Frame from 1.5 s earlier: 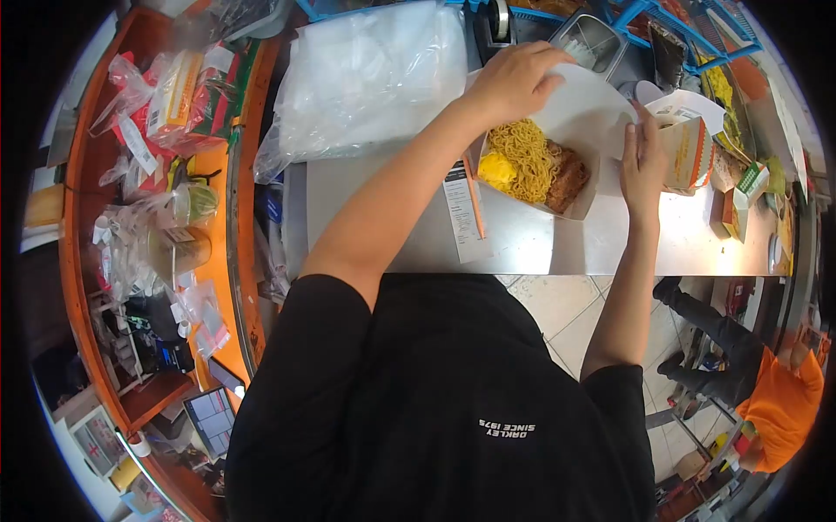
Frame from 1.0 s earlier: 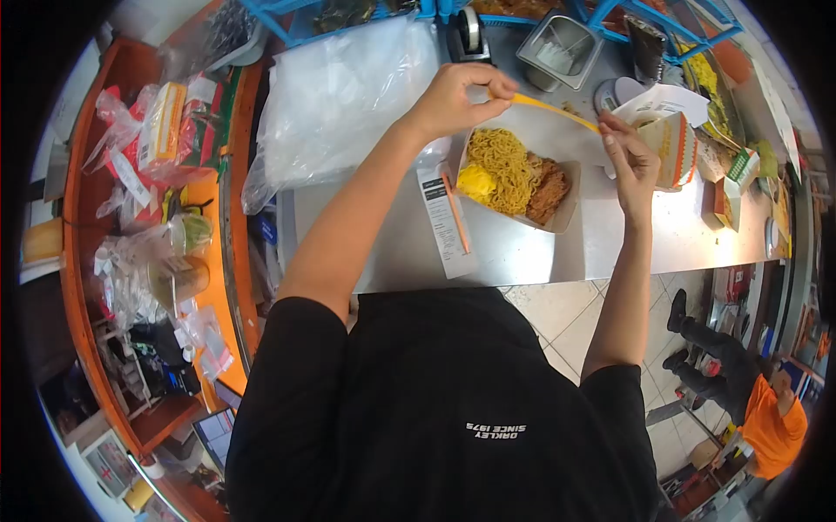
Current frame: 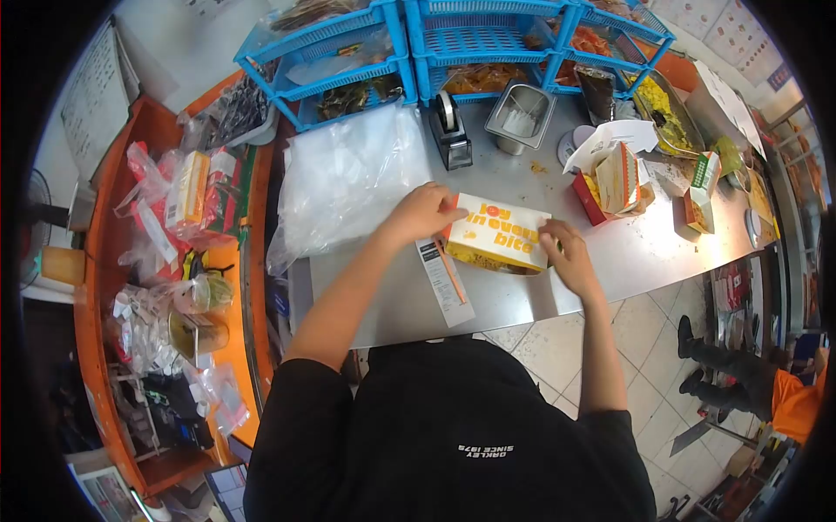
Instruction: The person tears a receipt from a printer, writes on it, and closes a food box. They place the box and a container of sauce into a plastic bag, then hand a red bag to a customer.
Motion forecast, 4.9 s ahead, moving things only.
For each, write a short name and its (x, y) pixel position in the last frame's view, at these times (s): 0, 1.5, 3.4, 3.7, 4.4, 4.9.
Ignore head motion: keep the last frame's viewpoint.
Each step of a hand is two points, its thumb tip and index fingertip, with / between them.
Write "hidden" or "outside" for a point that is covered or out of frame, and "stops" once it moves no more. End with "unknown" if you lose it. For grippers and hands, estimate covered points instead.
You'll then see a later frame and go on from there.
white and yellow printed food box: (498, 235) (507, 236) hidden hidden (456, 237) (456, 237)
left hand: (464, 214)/(453, 204) (479, 263)/(485, 244) unknown
right hand: (544, 234)/(545, 229) (545, 264)/(554, 243) unknown

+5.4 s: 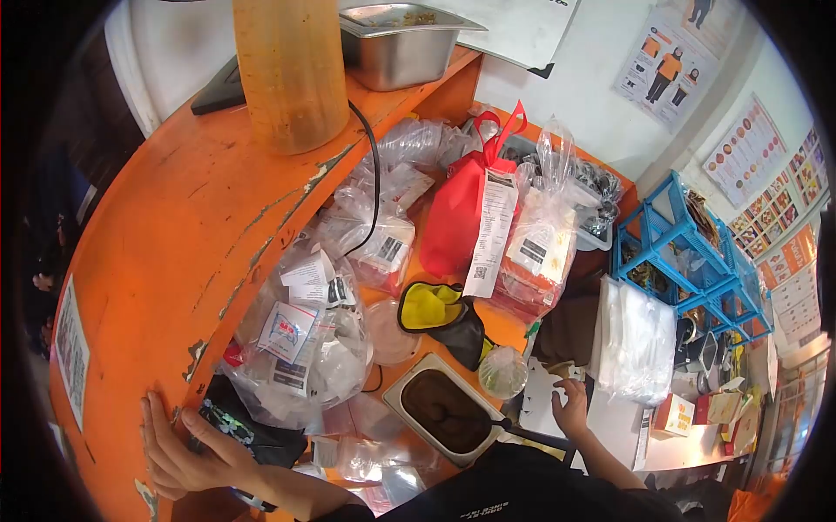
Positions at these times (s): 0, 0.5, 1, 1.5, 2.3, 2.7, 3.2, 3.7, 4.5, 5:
red tote bag with receipt attached: (470, 215) (470, 215) (464, 217) (510, 258) outside hidden hidden hidden hidden hidden
green sauce cup in clear plastic bag: (503, 372) (503, 372) (503, 372) (503, 372) (503, 372) (503, 372) (503, 372) (503, 372) (503, 372) (467, 357)
left hand: (173, 405)/(147, 391) (180, 405)/(148, 394) (218, 431)/(191, 422) (510, 349)/(396, 304) outside/(406, 508) unknown
right hand: (556, 391)/(557, 384) (512, 246)/(516, 243) (490, 141)/(486, 149) (621, 110)/(589, 129) unknown

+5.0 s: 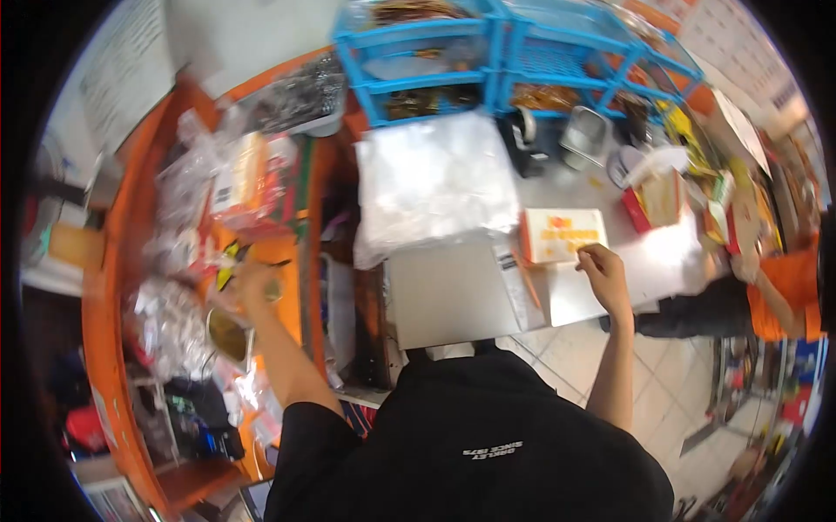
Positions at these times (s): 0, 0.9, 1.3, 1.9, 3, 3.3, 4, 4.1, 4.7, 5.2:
long white paper receipt: (519, 284) (519, 284) (519, 284) (519, 284) (519, 284) (519, 284) (519, 284) (522, 298) (529, 284) (509, 302)
green sauce cup in clear plastic bag: (266, 286) (278, 290) (277, 279) (490, 270) (493, 258) stops
left hand: (272, 266)/(250, 257) (268, 261)/(256, 277) (259, 263)/(257, 268) (497, 291)/(491, 286) (404, 375)/(415, 378) (423, 353)/(439, 358) (462, 324)/(462, 313) (493, 330)/(492, 310) (529, 294)/(524, 297) (474, 343)/(483, 328)
right hand: (582, 251)/(580, 251) (373, 316)/(366, 299) (287, 291)/(298, 271) (487, 297)/(482, 287) (511, 368)/(506, 364) (553, 333)/(525, 333) (539, 304)/(547, 305) (529, 312)/(537, 309) (539, 306)/(531, 304) (519, 308)/(516, 302)

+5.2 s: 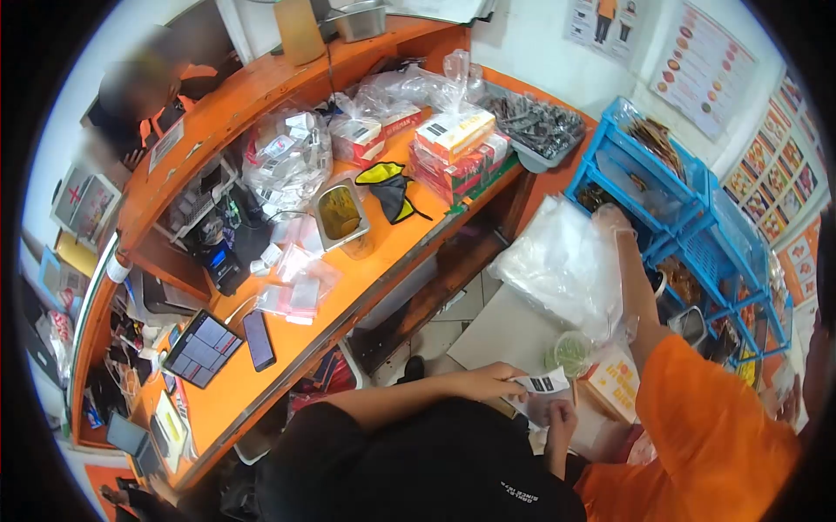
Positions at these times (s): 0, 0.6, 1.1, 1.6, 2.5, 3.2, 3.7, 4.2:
long white paper receipt: (543, 394) (420, 299) (234, 253) (217, 178) (221, 178) (221, 181) (209, 196) (206, 190)
red food boxes in clear plastic bag: (464, 163) (464, 163) (464, 163) (464, 163) (454, 156) (457, 155) (439, 110) (227, 79)
white and yellow box in clear plastic bag: (455, 130) (455, 130) (455, 130) (454, 133) (426, 135) stops
left hand: (520, 392)/(531, 389) (378, 255)/(404, 249) (207, 214)/(228, 210) (206, 154)/(189, 149) (206, 158)/(191, 151) (210, 156)/(188, 152) (180, 172)/(177, 172) (177, 184)/(180, 187)
right hand: (551, 402)/(551, 397) (408, 325)/(408, 322) (400, 210)/(401, 211) (453, 101)/(459, 94) (465, 119)/(478, 111) (455, 136)/(470, 137) (446, 56)/(465, 55) (189, 21)/(196, 23)

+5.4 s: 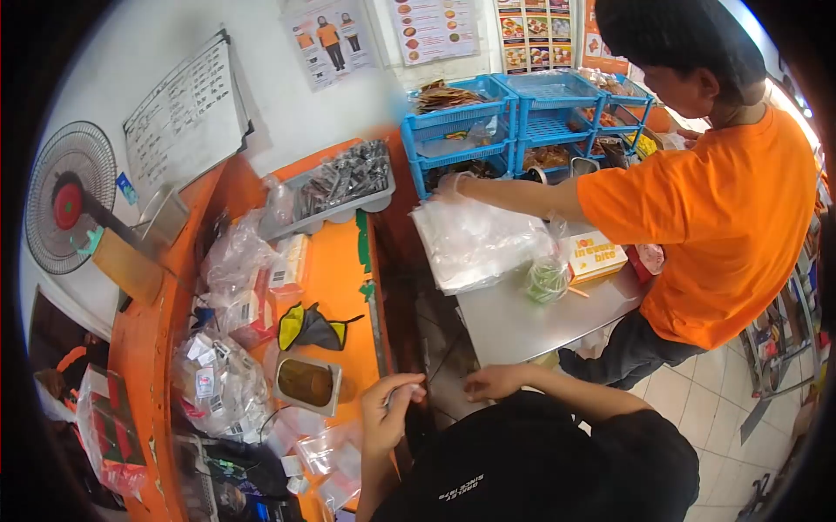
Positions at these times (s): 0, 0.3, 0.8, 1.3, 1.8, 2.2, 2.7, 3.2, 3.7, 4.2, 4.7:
long white paper receipt: (398, 395) (452, 328) (501, 282) (511, 210) (578, 223) (583, 231) (585, 221) (522, 212) (513, 258) (529, 237) (507, 248)
orange pencil: (577, 292) (577, 292) (577, 292) (577, 292) (577, 292) (577, 292) (577, 292) (577, 292) (577, 292) (577, 292) (587, 271)
left hand: (406, 382)/(412, 373) (465, 316)/(466, 317) (512, 274)/(512, 275) (507, 192)/(520, 198) (481, 172)/(461, 163) (420, 165)/(416, 167) (473, 181)/(455, 177) (501, 191)/(507, 188) (493, 239)/(498, 236) (520, 217)/(518, 212) (503, 232)/(499, 226)
right hand: (467, 397)/(468, 388) (537, 378)/(543, 388) (604, 374)/(608, 372) (581, 234)/(577, 227) (578, 212)/(570, 208) (585, 223)/(579, 220) (589, 216)/(581, 213) (571, 192)/(569, 192) (553, 195)/(551, 198) (558, 194)/(554, 192) (562, 252)/(573, 215)

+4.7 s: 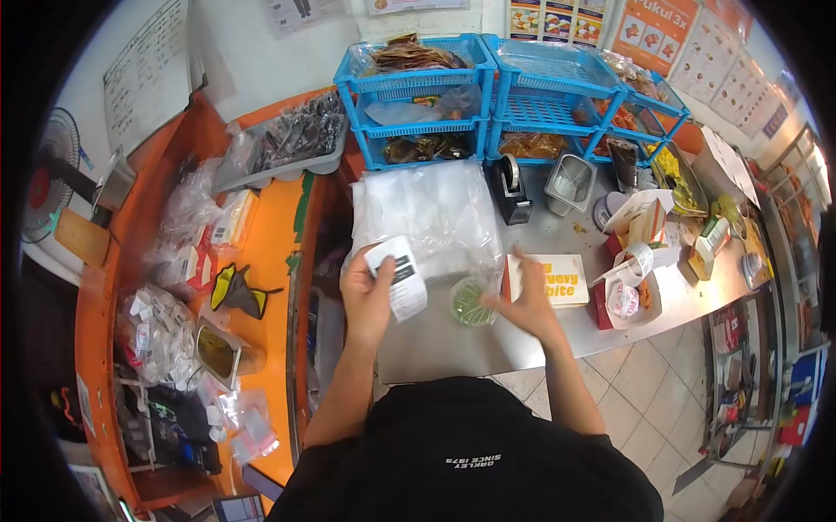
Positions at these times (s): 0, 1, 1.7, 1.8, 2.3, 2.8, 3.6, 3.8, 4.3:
white and yellow printed food box: (550, 281) (550, 281) (524, 314) (530, 314) (522, 313) (517, 338) (507, 331) stops
long white paper receipt: (398, 277) (400, 337) (466, 339) (484, 336) (522, 301) (516, 330) (499, 323) stops
green sauce cup in clear plastic bag: (473, 303) (419, 291) stops
orange pencil: (521, 294) (563, 258) hidden hidden hidden hidden hidden hidden hidden
left hand: (396, 256)/(397, 246) (400, 330)/(403, 322) (461, 322)/(460, 309) (476, 313)/(474, 304) (471, 284)/(473, 290) (466, 320)/(465, 313) (516, 364)/(526, 323) (518, 362)/(525, 321) (515, 355)/(538, 316)
right hand: (487, 287)/(519, 241) (553, 247)/(559, 245) (527, 298)/(538, 277) (509, 327)/(509, 300) (548, 300)/(554, 298) (547, 329)/(563, 330) (520, 191)/(517, 200) (521, 207)/(525, 214) (561, 306)/(553, 286)

